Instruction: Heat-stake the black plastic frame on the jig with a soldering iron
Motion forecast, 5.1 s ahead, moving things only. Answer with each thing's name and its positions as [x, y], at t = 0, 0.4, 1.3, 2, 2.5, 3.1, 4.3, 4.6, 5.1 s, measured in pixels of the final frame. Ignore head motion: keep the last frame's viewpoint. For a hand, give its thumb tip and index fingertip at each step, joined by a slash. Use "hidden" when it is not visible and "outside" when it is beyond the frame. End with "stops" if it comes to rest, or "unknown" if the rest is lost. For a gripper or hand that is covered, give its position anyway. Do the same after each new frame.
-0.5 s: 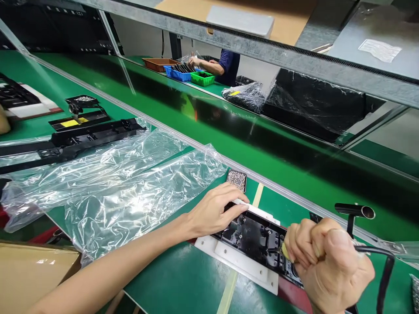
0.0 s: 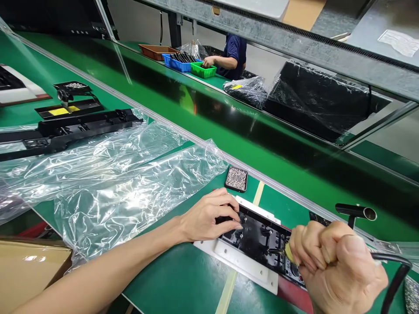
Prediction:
soldering iron with yellow grip and black cord: [295, 252] [294, 251] [299, 255] [316, 255] [307, 253] [298, 251] [296, 252] [303, 251] [329, 237]
right hand: [339, 227]/[333, 265] [336, 224]/[328, 262] [334, 243]/[338, 280] [381, 230]/[374, 273] [354, 227]/[353, 269] [336, 223]/[337, 263] [331, 228]/[337, 270] [339, 227]/[342, 266] [389, 206]/[377, 243]

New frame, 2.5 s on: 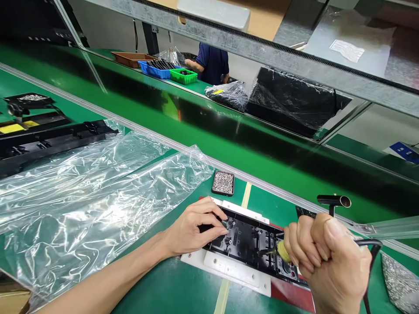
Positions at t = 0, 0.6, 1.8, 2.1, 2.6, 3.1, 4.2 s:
soldering iron with yellow grip and black cord: [287, 250] [279, 249] [277, 251] [283, 250] [306, 231] [293, 228] [295, 228]
right hand: [324, 219]/[329, 258] [309, 217]/[314, 256] [305, 222]/[315, 263] [312, 220]/[318, 258] [350, 195]/[345, 231] [323, 195]/[320, 230] [306, 192]/[304, 225]

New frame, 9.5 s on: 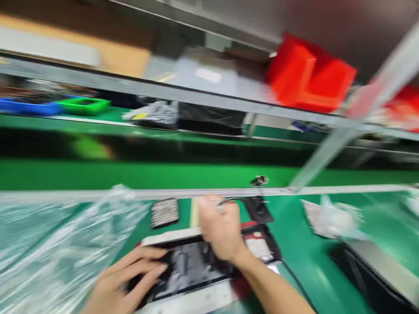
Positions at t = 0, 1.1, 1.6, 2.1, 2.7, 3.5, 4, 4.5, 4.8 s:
soldering iron with yellow grip and black cord: [209, 225] [189, 236] stops
left hand: [159, 273]/[157, 274] [150, 268]/[154, 276] stops

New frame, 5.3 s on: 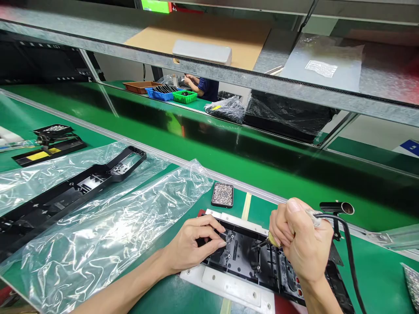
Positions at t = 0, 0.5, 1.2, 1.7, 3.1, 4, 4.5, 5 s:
soldering iron with yellow grip and black cord: [276, 236] [276, 236] [275, 236] [282, 239] [294, 229] stops
left hand: [223, 241]/[225, 246] [223, 241]/[225, 247] [223, 240]/[224, 247] [224, 242]/[225, 247] [337, 230]/[323, 223] [325, 230]/[314, 217] [323, 233]/[314, 219] [323, 233]/[314, 219]
right hand: [290, 200]/[296, 235] [291, 199]/[296, 234] [290, 199]/[296, 235] [289, 199]/[293, 233] [286, 211]/[294, 234] [281, 206]/[290, 233] [278, 208]/[288, 233] [278, 203]/[284, 227]

